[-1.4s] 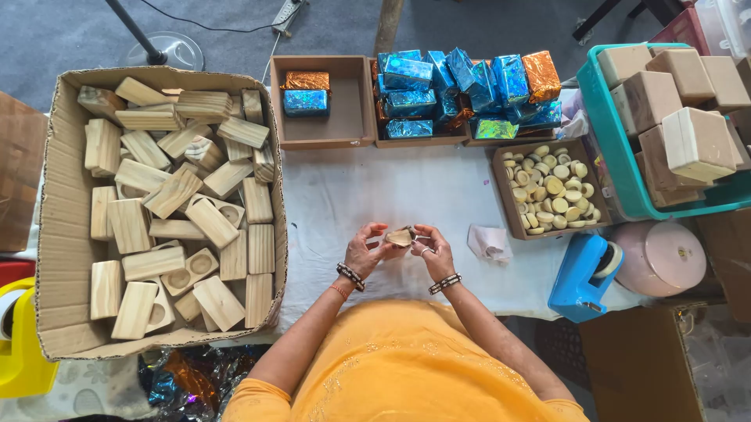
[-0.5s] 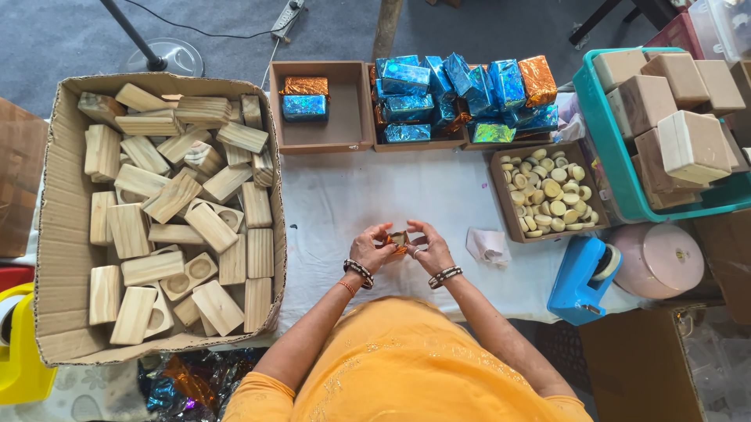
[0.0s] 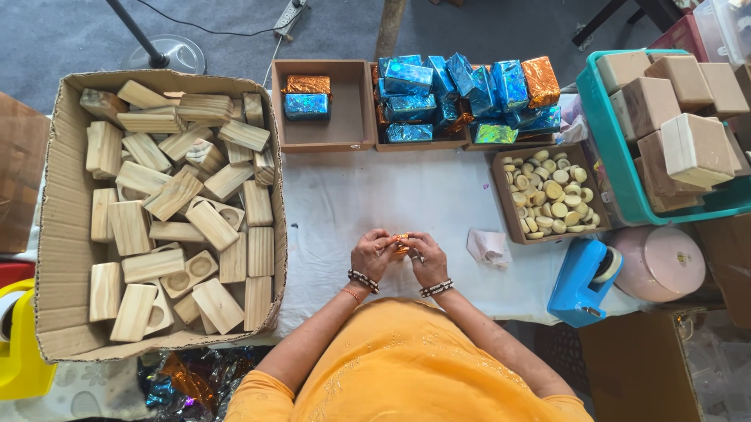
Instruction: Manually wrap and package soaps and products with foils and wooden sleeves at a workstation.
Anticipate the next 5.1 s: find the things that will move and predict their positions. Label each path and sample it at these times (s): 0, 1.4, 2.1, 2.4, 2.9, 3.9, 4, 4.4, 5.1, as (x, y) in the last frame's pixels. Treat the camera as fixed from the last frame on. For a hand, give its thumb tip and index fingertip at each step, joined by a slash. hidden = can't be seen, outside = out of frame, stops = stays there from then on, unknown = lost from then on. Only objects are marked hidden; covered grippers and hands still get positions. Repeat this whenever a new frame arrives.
left hand: (396, 245)/(396, 236) (392, 251)/(382, 230) (395, 256)/(389, 245) (393, 254)/(390, 249) stops
right hand: (409, 249)/(403, 239) (402, 251)/(402, 245) (403, 252)/(404, 246) (403, 254)/(403, 248) (403, 255)/(403, 248) (603, 291)/(613, 293) (605, 298)/(613, 302) (592, 299)/(592, 301) (588, 316)/(587, 320)

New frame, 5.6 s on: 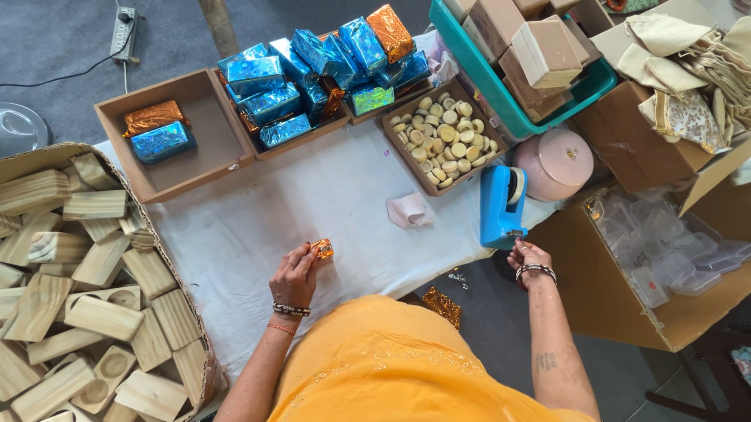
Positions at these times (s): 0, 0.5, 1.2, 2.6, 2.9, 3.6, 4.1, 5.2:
orange foil-wrapped block: (322, 250) (320, 250) (327, 248) (326, 244) (310, 239) (330, 241) (321, 247) (324, 253)
left hand: (316, 258)/(315, 249) (314, 257)/(314, 248) (324, 255)/(321, 254) (328, 254)/(319, 245) (305, 243)/(295, 229) (322, 265)/(304, 224) (327, 261)/(315, 235) (327, 263)/(320, 245)
right hand: (519, 239)/(517, 242) (517, 239)/(517, 240) (392, 243)/(387, 241) (344, 252)/(351, 252) (350, 252)/(354, 246) (353, 234)/(342, 239) (339, 248)/(333, 229) (524, 220)/(528, 227)

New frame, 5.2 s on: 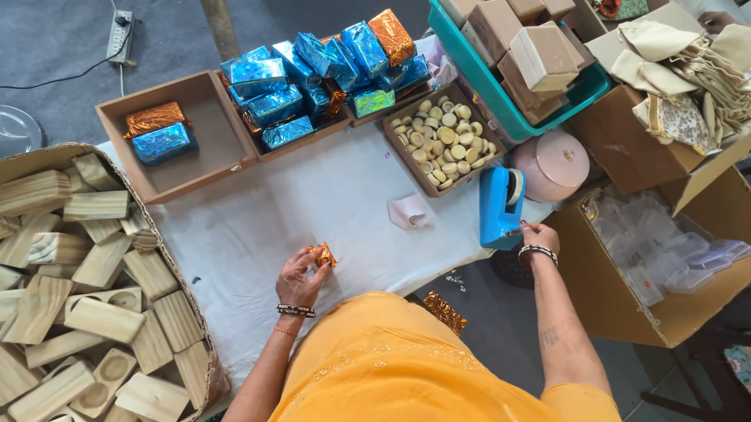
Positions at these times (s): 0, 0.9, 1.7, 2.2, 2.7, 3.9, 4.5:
right hand: (522, 222)/(525, 229) (527, 226)/(525, 231) (484, 268)/(484, 263) (333, 243)/(334, 244) (325, 245)/(328, 246) (325, 254)/(334, 252) (327, 258)/(337, 254)

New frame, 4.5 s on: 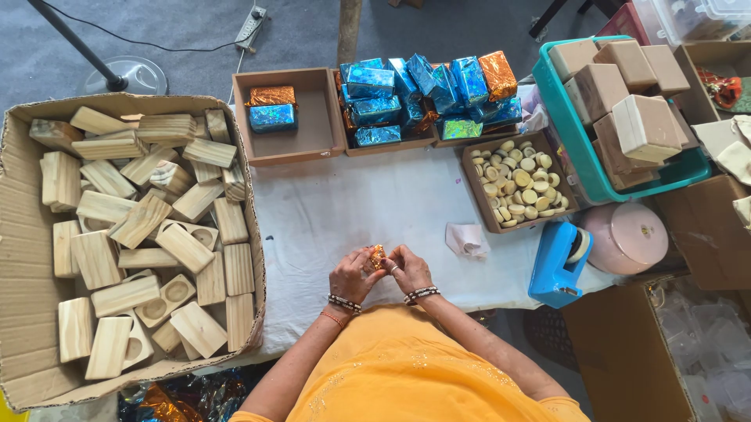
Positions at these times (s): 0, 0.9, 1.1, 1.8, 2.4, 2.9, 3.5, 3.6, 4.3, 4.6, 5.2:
orange foil-wrapped block: (377, 256) (366, 251) (370, 249) (360, 254) (361, 235) (349, 149) (325, 118) (322, 113) (318, 98) (321, 108) (321, 108)
left hand: (384, 272)/(373, 250) (338, 244)/(345, 247) (342, 244)/(350, 252) (336, 241)/(343, 244) (347, 242)/(333, 224) (332, 245)/(317, 225) (334, 248)/(320, 227) (333, 246)/(319, 226) (335, 245)/(321, 224) (334, 244)/(319, 224) (328, 249)/(314, 228)
right hand: (384, 260)/(393, 259) (384, 267)/(387, 241) (389, 258)/(389, 246) (386, 263)/(378, 240) (385, 235)/(383, 227) (369, 151)/(374, 143) (325, 97)/(324, 90) (332, 94)/(322, 80) (308, 121)/(317, 112) (368, 221)/(362, 208) (459, 257)/(460, 237)

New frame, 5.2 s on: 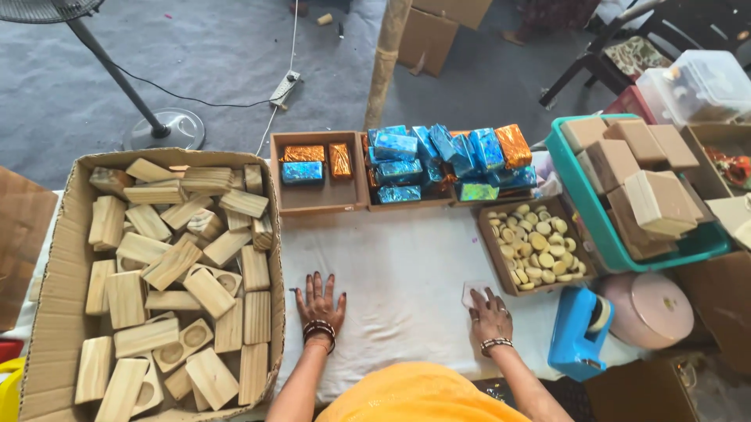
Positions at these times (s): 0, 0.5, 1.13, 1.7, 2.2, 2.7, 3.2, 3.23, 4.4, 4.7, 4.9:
small pale pink cloth: (472, 295) (466, 298) (435, 317) (436, 332) hidden hidden hidden hidden (440, 304) stops
pale wooden block: (211, 377) (211, 377) (211, 377) (211, 377) (211, 377) (206, 340) (218, 333) (224, 332) (419, 316) (435, 321) (431, 314)
left hand: (342, 295)/(331, 274) (339, 297)/(326, 276) (407, 366)/(389, 341) (422, 378)/(403, 353) (293, 342)/(279, 328) (234, 352)/(215, 330) (235, 322)/(203, 315) (242, 320)/(211, 312) (418, 326)/(403, 308) (444, 320)/(430, 301) (442, 316)/(430, 295)
right hand: (472, 311)/(474, 290) (470, 305)/(472, 287) (437, 324)/(430, 317) (440, 331)/(428, 318) (430, 335)/(417, 319) (431, 330)/(420, 315) (437, 336)/(420, 319) (435, 335)/(420, 320) (438, 305)/(434, 297) (445, 314)/(436, 306) (441, 310)/(435, 297)

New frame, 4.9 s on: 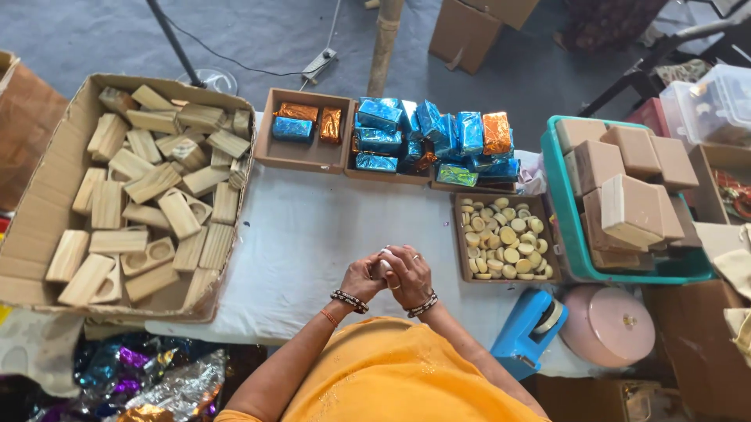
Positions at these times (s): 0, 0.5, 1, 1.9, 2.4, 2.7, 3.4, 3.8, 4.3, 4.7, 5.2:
small pale pink cloth: (384, 263) (407, 249) (409, 244) (415, 245) (420, 250) (419, 254) (410, 240) (406, 223) (402, 205) (398, 230) (383, 224)
pale wooden block: (377, 268) (359, 230) (373, 238) (379, 245) (386, 251) (384, 256) (377, 248) (379, 246) (385, 237) (376, 242) (368, 238)
left hand: (394, 279)/(389, 258) (351, 233)/(350, 228) (364, 243)/(361, 221) (316, 229)/(317, 220) (304, 251)/(286, 224) (299, 262)/(276, 241) (369, 240)/(388, 251) (370, 224)/(389, 234) (370, 229)/(382, 231) (380, 238)/(384, 228) (361, 219)/(380, 226)
right hand: (387, 266)/(385, 253) (417, 240)/(408, 241) (394, 240)/(401, 231) (400, 241)/(406, 234) (405, 247)/(411, 240) (404, 252)/(410, 244) (399, 238)/(401, 230) (375, 216)/(368, 209) (402, 201)/(397, 203) (397, 225)/(389, 217) (379, 236)/(370, 228)

